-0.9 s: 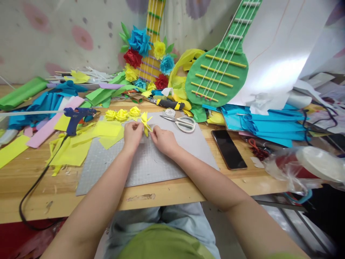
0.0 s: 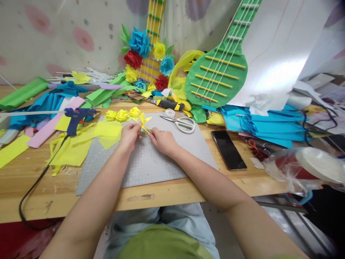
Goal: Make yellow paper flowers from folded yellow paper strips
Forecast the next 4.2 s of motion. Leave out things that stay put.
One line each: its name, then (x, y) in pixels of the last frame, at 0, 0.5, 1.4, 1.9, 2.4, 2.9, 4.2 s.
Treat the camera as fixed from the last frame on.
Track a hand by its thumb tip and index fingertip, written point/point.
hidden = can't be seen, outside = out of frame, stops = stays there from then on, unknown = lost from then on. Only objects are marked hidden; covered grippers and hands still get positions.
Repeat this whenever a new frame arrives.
thin wooden stick: (148, 132) (148, 132) (151, 131) (148, 133) (153, 130) (163, 142) (162, 142)
left hand: (142, 123)/(139, 126) (145, 126)/(145, 131) (141, 123)/(142, 128) (140, 125)/(139, 129) (146, 128)/(142, 124) stops

